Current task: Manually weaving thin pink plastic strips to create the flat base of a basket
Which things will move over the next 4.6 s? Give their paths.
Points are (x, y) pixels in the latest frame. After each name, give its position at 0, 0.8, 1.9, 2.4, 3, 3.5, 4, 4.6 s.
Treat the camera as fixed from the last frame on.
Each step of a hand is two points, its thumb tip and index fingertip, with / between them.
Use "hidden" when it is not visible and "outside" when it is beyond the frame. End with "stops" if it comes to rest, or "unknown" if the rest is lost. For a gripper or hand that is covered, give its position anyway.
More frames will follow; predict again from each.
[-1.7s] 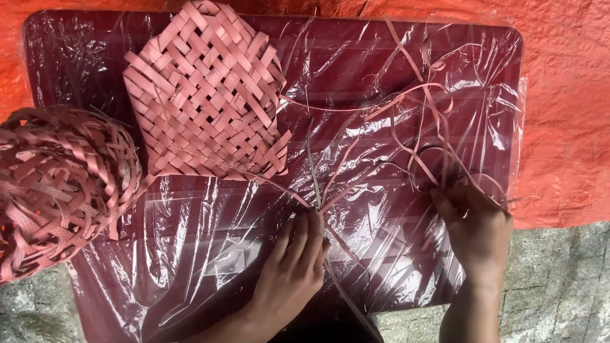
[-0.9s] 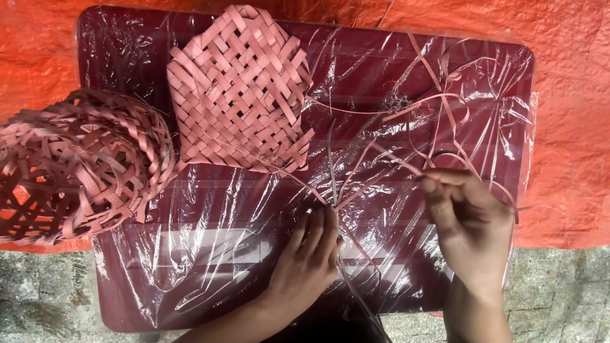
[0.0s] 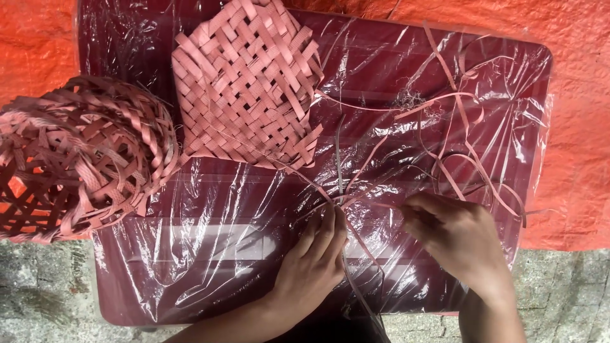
thin pink plastic strip: (379, 203) (366, 196) (440, 195) stops
thin pink plastic strip: (446, 95) (446, 95) (446, 95) (446, 166) outside (354, 138) (346, 154) (338, 195)
left hand: (328, 249)/(328, 245) (342, 240)/(335, 219) (332, 243)/(337, 229) (338, 249)/(350, 212) (332, 243)/(348, 212) (335, 245)/(345, 216) (336, 230)/(341, 214) (330, 238)/(343, 213)
right hand: (407, 208)/(404, 213) (375, 199)/(374, 214) (495, 188)/(499, 176) (486, 212)/(490, 201) (578, 222)/(574, 190) (370, 176)/(351, 176) (361, 192)/(344, 193) (357, 193)/(352, 180)

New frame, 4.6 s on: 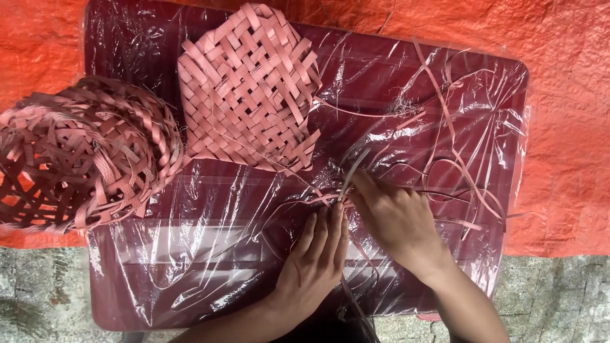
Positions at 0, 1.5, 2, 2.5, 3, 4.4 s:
thin pink plastic strip: (335, 197) (338, 205) (368, 206) stops
long pink plastic strip: (451, 129) (451, 129) (451, 129) (473, 125) (429, 154) (339, 186)
left hand: (328, 239)/(342, 214) (324, 232)/(337, 213) (337, 239)/(345, 207) (327, 235)/(345, 207) (328, 217)/(345, 206) (327, 221)/(343, 204)
right hand: (355, 194)/(349, 181) (362, 214)/(355, 209) (424, 218)/(433, 209) (480, 157)/(485, 156) (431, 176)/(426, 166) (366, 202)/(362, 206)

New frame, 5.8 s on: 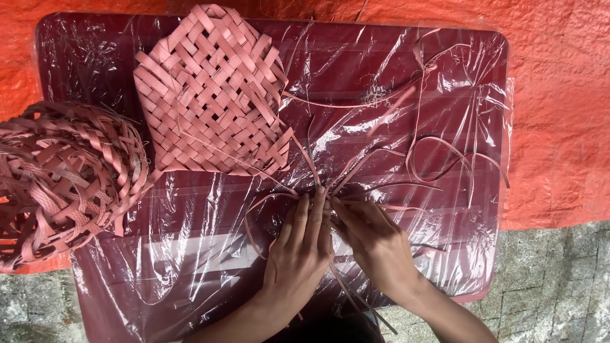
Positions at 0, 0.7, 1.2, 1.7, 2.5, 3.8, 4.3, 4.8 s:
long pink plastic strip: (316, 181) (315, 165) stops
bent pink plastic strip: (418, 110) (418, 110) (418, 110) (418, 110) (525, 97) (421, 80) (402, 46) (402, 46)
curled pink plastic strip: (434, 138) (434, 138) (434, 138) (434, 138) (434, 138) (434, 138) (434, 138) (586, 224)
left hand: (315, 217)/(324, 206) (316, 230)/(324, 206) (337, 243)/(333, 198) (334, 242)/(334, 198) (333, 245)/(328, 199) (334, 250)/(331, 199) stops
right hand: (343, 221)/(336, 202) (342, 220)/(338, 208) (360, 218)/(344, 209) (469, 163)/(471, 163) (511, 150)/(517, 132) (465, 112)/(469, 95) (481, 162)/(487, 152) (573, 221)/(543, 205)

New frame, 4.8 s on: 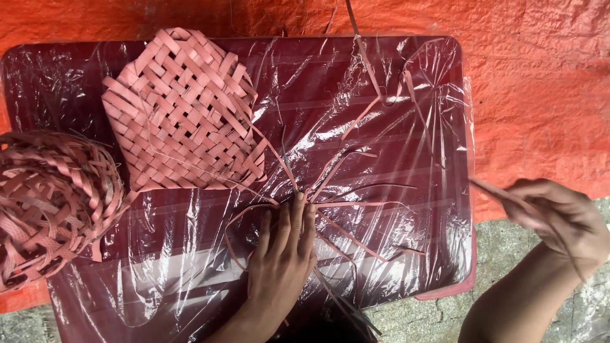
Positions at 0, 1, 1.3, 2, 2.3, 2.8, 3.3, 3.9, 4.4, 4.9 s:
curled pink plastic strip: (519, 203) (486, 215) (475, 219) (325, 209) (304, 172) (361, 207) (317, 181) (317, 179) (316, 179) (359, 189)
left hand: (318, 255)/(309, 204) (311, 244)/(304, 208) (314, 246)/(306, 207) (317, 249)/(309, 205) (315, 247)/(310, 207) (316, 247)/(310, 204) (314, 246)/(309, 205) (316, 249)/(309, 204) (313, 245)/(307, 205) (315, 252)/(307, 208)

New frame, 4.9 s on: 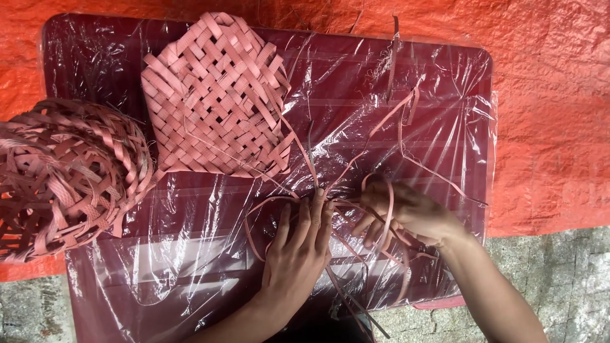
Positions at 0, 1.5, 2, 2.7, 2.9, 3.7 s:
curled pink plastic strip: (387, 191) (358, 191) (326, 175) (332, 197) (332, 198) (340, 198)
right hand: (367, 201)/(357, 205) (349, 229)/(340, 207) (350, 185)/(352, 173) (345, 194)/(334, 190) (343, 198)/(335, 188) (356, 198)/(350, 198)

